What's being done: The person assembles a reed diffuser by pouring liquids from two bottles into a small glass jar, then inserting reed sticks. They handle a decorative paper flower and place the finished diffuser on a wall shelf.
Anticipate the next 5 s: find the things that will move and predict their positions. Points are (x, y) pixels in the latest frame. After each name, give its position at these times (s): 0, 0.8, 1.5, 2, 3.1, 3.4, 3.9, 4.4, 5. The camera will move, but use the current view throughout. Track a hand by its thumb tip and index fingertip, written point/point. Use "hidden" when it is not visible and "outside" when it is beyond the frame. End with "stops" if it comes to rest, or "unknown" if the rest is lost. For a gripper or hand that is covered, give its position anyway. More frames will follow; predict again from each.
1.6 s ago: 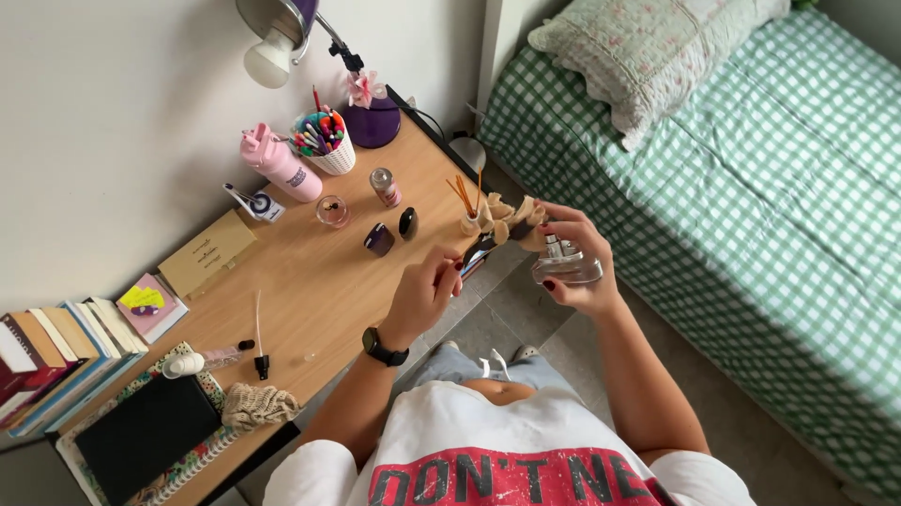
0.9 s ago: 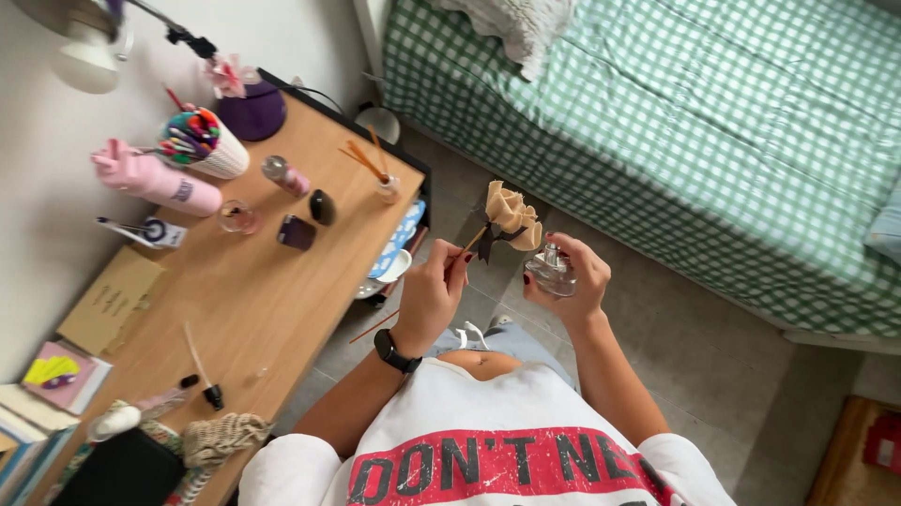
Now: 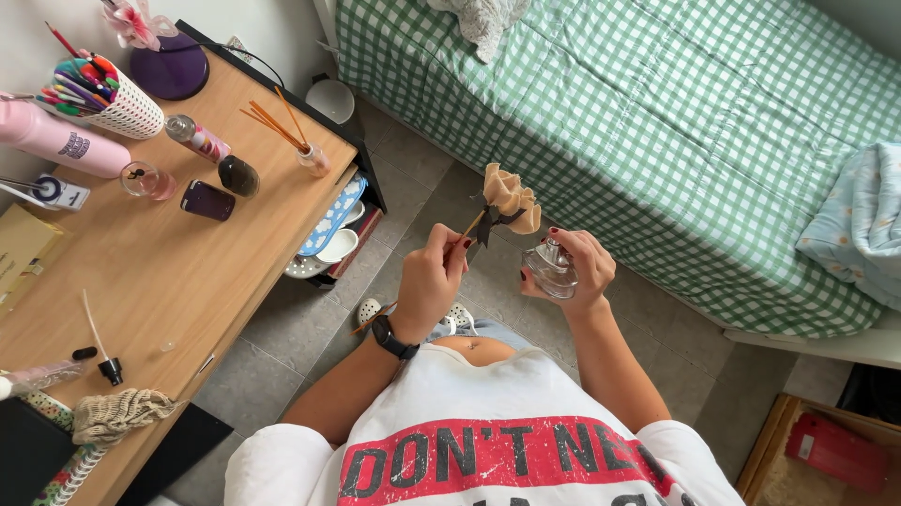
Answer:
bunch of tan paper flowers on stems: (503, 208) (501, 181) (491, 186) (488, 187) (497, 181) (490, 167) (482, 155) stops
clear glass perfume bottle: (550, 268) (533, 242) (532, 252) (524, 260) (529, 254) (526, 245) (520, 234) (505, 242) (497, 242)
left hand: (465, 244)/(463, 247) (473, 234)/(473, 233) (465, 241)/(464, 239) (464, 243)/(464, 242) (466, 235)/(475, 242) (462, 219)/(471, 226) (458, 200)/(468, 219) stops
right hand: (520, 267)/(553, 231) (504, 240)/(540, 206) (502, 248)/(544, 214) (495, 258)/(531, 223) (504, 252)/(534, 209) (498, 248)/(536, 199) (492, 240)/(528, 188) (485, 256)/(506, 194) (488, 242)/(499, 190)

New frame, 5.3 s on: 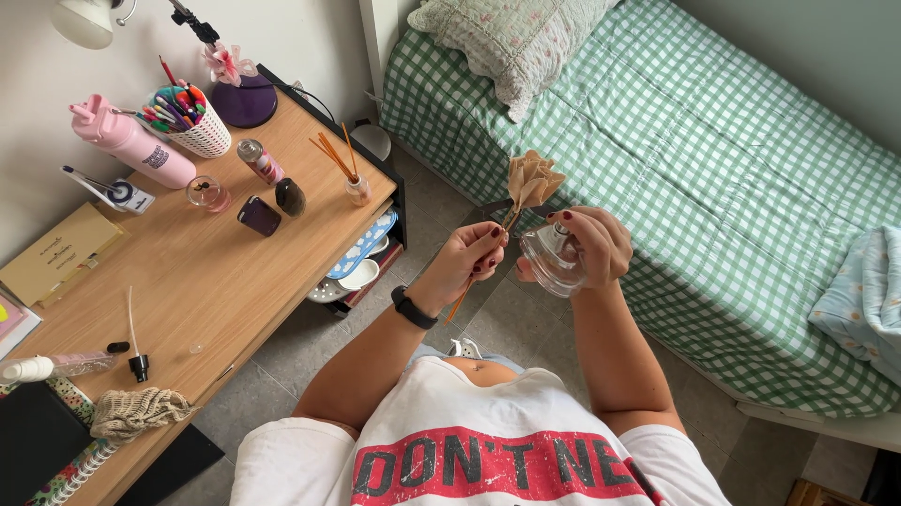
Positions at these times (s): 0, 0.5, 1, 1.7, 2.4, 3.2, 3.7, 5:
bunch of tan paper flowers on stems: (528, 188) (521, 198) (508, 197) (515, 181) (502, 178) (488, 157) (483, 167) (485, 197)
clear glass perfume bottle: (552, 259) (565, 252) (567, 252) (574, 254) (562, 243) (557, 248) (510, 241) (534, 223)
left hand: (501, 229)/(506, 246) (496, 231)/(498, 251) (487, 233)/(481, 255) (494, 231)/(500, 237) (486, 238)/(511, 240) (503, 227)/(516, 222) (508, 253)/(501, 226) (467, 240)/(484, 252)
right hand: (546, 256)/(560, 212) (539, 257)/(575, 209) (555, 270)/(574, 211) (544, 267)/(585, 213) (542, 244)/(573, 199) (544, 256)/(571, 203) (550, 282)/(530, 195) (540, 216)/(542, 198)

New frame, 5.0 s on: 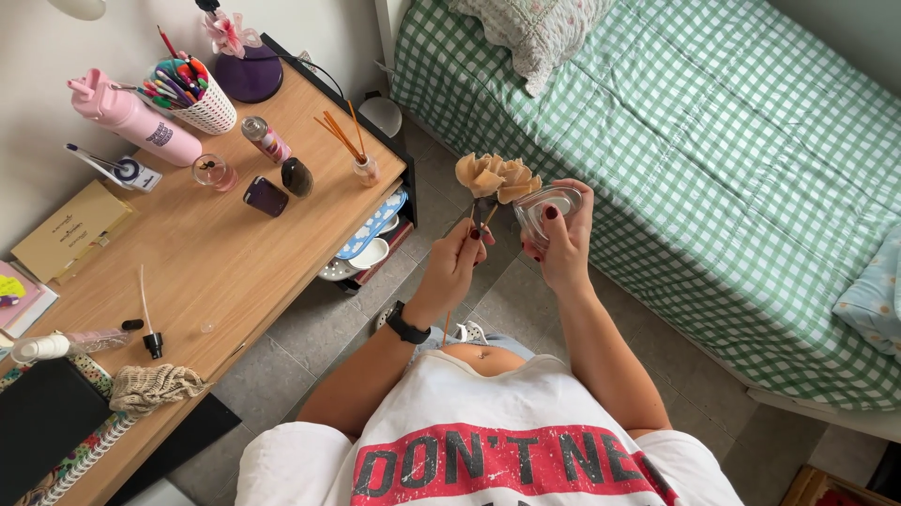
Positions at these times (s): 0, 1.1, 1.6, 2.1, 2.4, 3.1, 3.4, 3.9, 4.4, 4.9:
clear glass perfume bottle: (546, 215) (558, 214) (551, 218) (557, 213) (553, 210) (562, 212) (557, 214) (549, 207) (558, 199) (564, 195)
right hand: (552, 208)/(556, 187) (560, 203)/(564, 185) (549, 211)/(560, 191) (549, 207)/(573, 186) (544, 205)/(568, 184) (553, 207)/(572, 184) (543, 211)/(570, 186) (536, 207)/(565, 182) (547, 197)/(573, 172) (547, 196)/(576, 170)

